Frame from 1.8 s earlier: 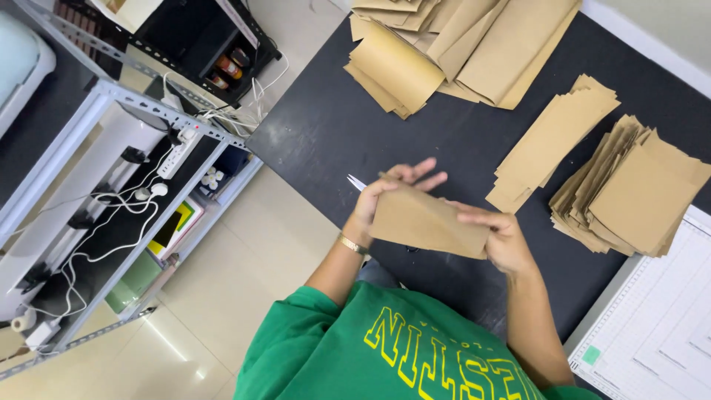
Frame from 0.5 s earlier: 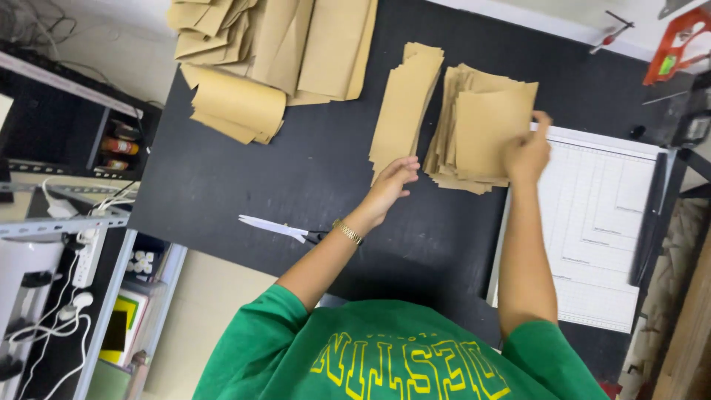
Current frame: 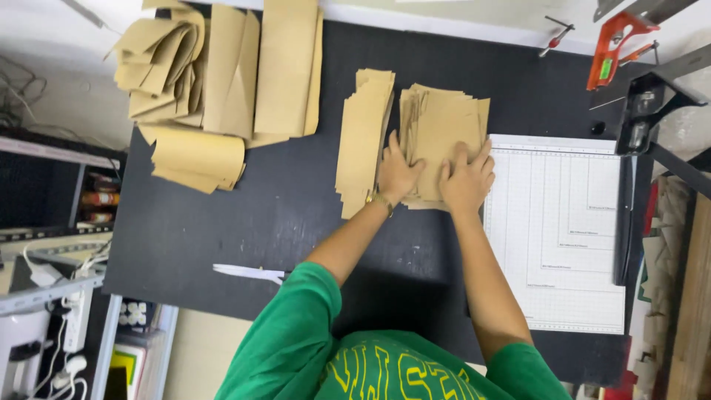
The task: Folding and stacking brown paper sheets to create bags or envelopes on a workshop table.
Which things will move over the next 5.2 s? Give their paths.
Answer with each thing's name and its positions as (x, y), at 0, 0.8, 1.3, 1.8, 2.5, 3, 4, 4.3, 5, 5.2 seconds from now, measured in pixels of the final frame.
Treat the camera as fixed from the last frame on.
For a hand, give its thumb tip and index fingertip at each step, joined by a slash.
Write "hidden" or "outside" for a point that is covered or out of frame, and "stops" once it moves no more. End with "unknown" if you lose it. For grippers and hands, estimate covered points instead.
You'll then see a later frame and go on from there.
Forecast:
bundle of curled brown paper sheets: (198, 159) (198, 159) (195, 154) (201, 177) (306, 313) outside (374, 285) (366, 289) (331, 294) (350, 290)
small batch of brown paper sheets: hidden hidden hidden hidden hidden hidden (371, 353) (424, 321) (385, 340) outside
left hand: (424, 159)/(393, 133) (388, 146)/(378, 118) (204, 168)/(173, 188) (197, 193)/(190, 192) (275, 311)/(270, 307) outside (354, 295)/(348, 289) (351, 305)/(336, 290) (324, 307)/(321, 301) (342, 305)/(333, 297)
right hand: (446, 161)/(461, 143) (464, 156)/(483, 138) (452, 224)/(455, 216) (376, 261)/(372, 252) (295, 325)/(308, 310) outside (405, 277)/(405, 270) (448, 262)/(449, 256) (426, 276)/(432, 256) (397, 292)/(402, 272)

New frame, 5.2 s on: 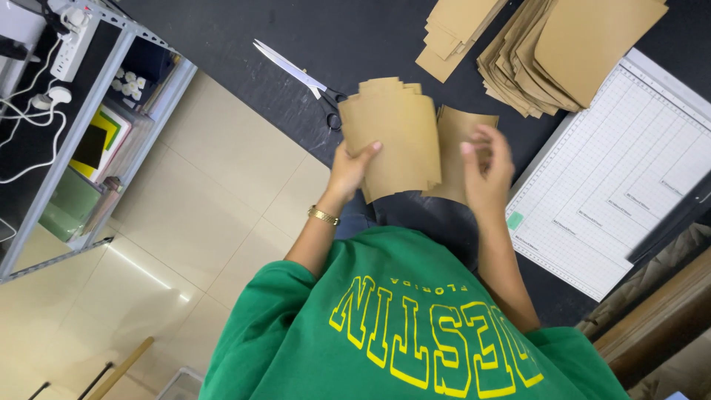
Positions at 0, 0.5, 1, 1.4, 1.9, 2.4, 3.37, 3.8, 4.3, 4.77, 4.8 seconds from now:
bundle of curled brown paper sheets: (391, 139) (404, 150) (377, 126) (372, 134) (380, 136) (383, 133) (383, 111) (355, 72) (297, 19) (276, 9) (280, 9)
single brown paper sheet: hidden (470, 126) (492, 146) (454, 153) (437, 134) (437, 134) hidden hidden hidden hidden hidden
single brown paper sheet: hidden hidden hidden hidden (397, 145) (489, 144) (473, 156) stops
short brown paper strips: hidden hidden hidden hidden hidden (382, 127) (386, 100) (418, 87) outside outside outside
left hand: (384, 142)/(373, 135) (390, 134)/(396, 137) (361, 124)/(363, 122) (359, 136)/(355, 129) (372, 140)/(363, 131) (372, 134)/(368, 130) (377, 114)/(375, 113) (325, 58)/(350, 67) outside/(274, 8) outside/(255, 2) outside/(259, 0)
right hand: (458, 147)/(479, 127) (488, 139)/(492, 136) (511, 154)/(519, 148) (463, 174)/(486, 141) (421, 153)/(442, 133) (503, 153)/(512, 151) (378, 132)/(399, 108) (399, 91)/(412, 73) outside outside outside

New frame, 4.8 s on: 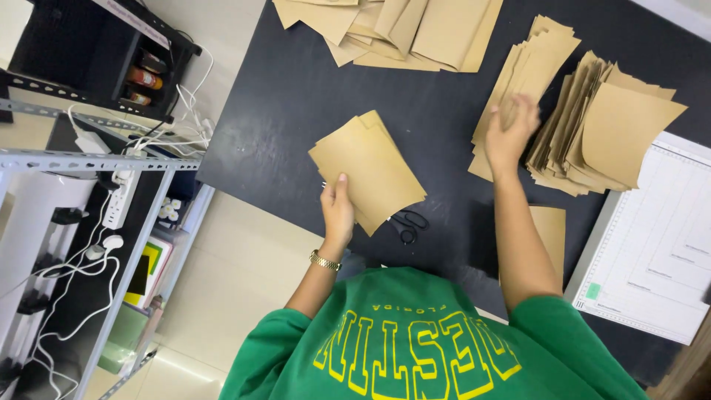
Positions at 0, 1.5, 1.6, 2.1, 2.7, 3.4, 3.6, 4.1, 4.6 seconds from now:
bundle of curled brown paper sheets: (368, 172) (545, 250) (544, 250) (557, 265) (676, 123) (621, 127) (617, 124) (623, 129) (623, 129)
small batch of brown paper sheets: hidden (516, 234) (514, 234) (517, 241) (630, 111) hidden hidden hidden hidden
left hand: (343, 172)/(344, 166) (552, 265)/(523, 246) (562, 274)/(530, 250) (566, 275)/(579, 265) (627, 129)/(670, 81) (605, 127)/(557, 96) (617, 132)/(559, 101) (481, 120)/(474, 94) outside
right hand: (495, 110)/(511, 96) (555, 259)/(552, 249) (553, 266)/(549, 253) (558, 256)/(559, 249) (667, 163)/(703, 135) (637, 150)/(670, 130) (620, 146)/(659, 129) (600, 233)/(624, 222) (478, 243)/(496, 231)

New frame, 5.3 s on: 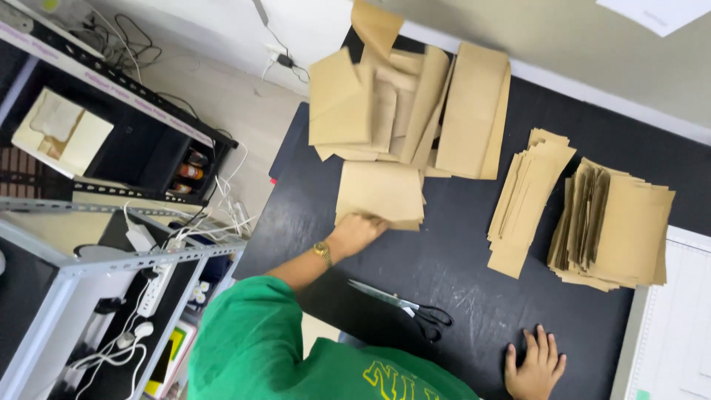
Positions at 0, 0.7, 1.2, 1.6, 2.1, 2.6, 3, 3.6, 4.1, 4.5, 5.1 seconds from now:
bunch of folded brown papers: (341, 100) (331, 95) (391, 214) (405, 237) stops
square brown paper sheet: hidden hidden hidden (365, 124) (299, 144) (476, 247) (484, 303) stops
long brown paper strips: hidden hidden hidden hidden (361, 119) (361, 119) (352, 122) (429, 258) (469, 338) (461, 306) (532, 197)
curled brown paper scrap: (375, 28) (348, 52) (325, 43) hidden hidden hidden hidden hidden hidden hidden hidden
left hand: (376, 228)/(382, 224) (300, 92)/(281, 64) (349, 187)/(367, 179) (384, 138)/(342, 102) (302, 143)/(293, 133) (386, 167)/(358, 143) (353, 145)/(331, 129) (391, 332)/(426, 314) outside/(504, 372) (494, 324)/(490, 308) (529, 277)/(528, 254)
right hand: (510, 345)/(527, 330) (513, 346)/(530, 331) (512, 341)/(529, 327) (513, 340)/(530, 328) (523, 302)/(543, 291) (488, 277)/(503, 269) (473, 344)/(473, 315) (482, 270)/(524, 220) (515, 300)/(525, 281) (518, 331)/(530, 308) (550, 239)/(554, 227)

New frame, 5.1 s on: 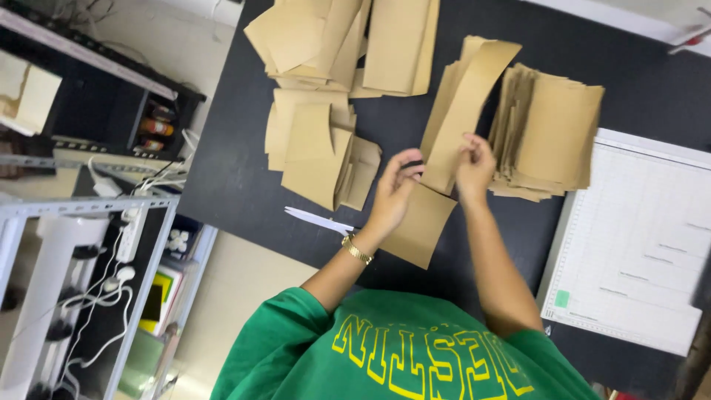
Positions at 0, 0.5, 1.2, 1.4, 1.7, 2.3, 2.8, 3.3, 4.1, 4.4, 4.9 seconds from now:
square brown paper sheet: (417, 224) (417, 224) (420, 221) (440, 240) (452, 244) (450, 236) (483, 226) (550, 118) (553, 123) (566, 127) (564, 127)
left hand: (414, 178)/(414, 155) (344, 185)/(306, 138) (390, 300)/(351, 267) (404, 311)/(369, 276) (409, 298)/(422, 290) (399, 252)/(402, 253) (451, 210)/(447, 194) (557, 162)/(567, 136) (561, 178)/(565, 154) (558, 190)/(572, 164) (364, 164)/(315, 138)
right hand: (464, 149)/(465, 136) (432, 174)/(443, 160) (448, 225)/(451, 212) (465, 261)/(477, 260) (482, 271)/(502, 275) (485, 270)/(478, 265) (514, 262)/(507, 278) (550, 164)/(543, 164) (596, 126)/(606, 98) (607, 132)/(651, 96) (652, 280)/(677, 266)

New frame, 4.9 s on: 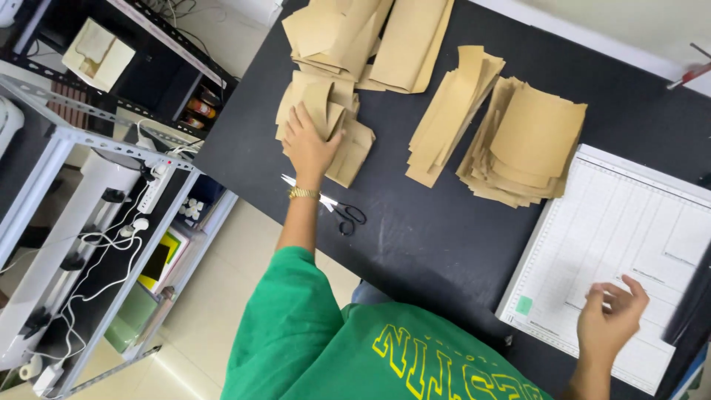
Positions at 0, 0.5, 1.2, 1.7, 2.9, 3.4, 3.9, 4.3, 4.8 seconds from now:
bunch of folded brown papers: (331, 136) (292, 153) (376, 179) (368, 170) stops
creased brown paper piece: hidden (235, 156) (306, 250) (329, 204) (305, 238) (329, 227) (323, 255) (320, 265) (339, 263)
left hand: (346, 137)/(306, 104) (216, 154)/(222, 152) (279, 225)/(285, 199) (322, 214)/(318, 212) (289, 219)/(294, 222) (308, 215)/(297, 154) (323, 219)/(331, 212) (323, 233)/(336, 208) (331, 303)/(355, 214)
right hand: (598, 286)/(622, 274) (441, 224)/(454, 203) (362, 224)/(386, 187) (355, 227)/(382, 221) (340, 229)/(329, 235) (359, 215)/(366, 224) (343, 237)/(354, 249) (337, 252)/(343, 231) (353, 227)/(356, 211)

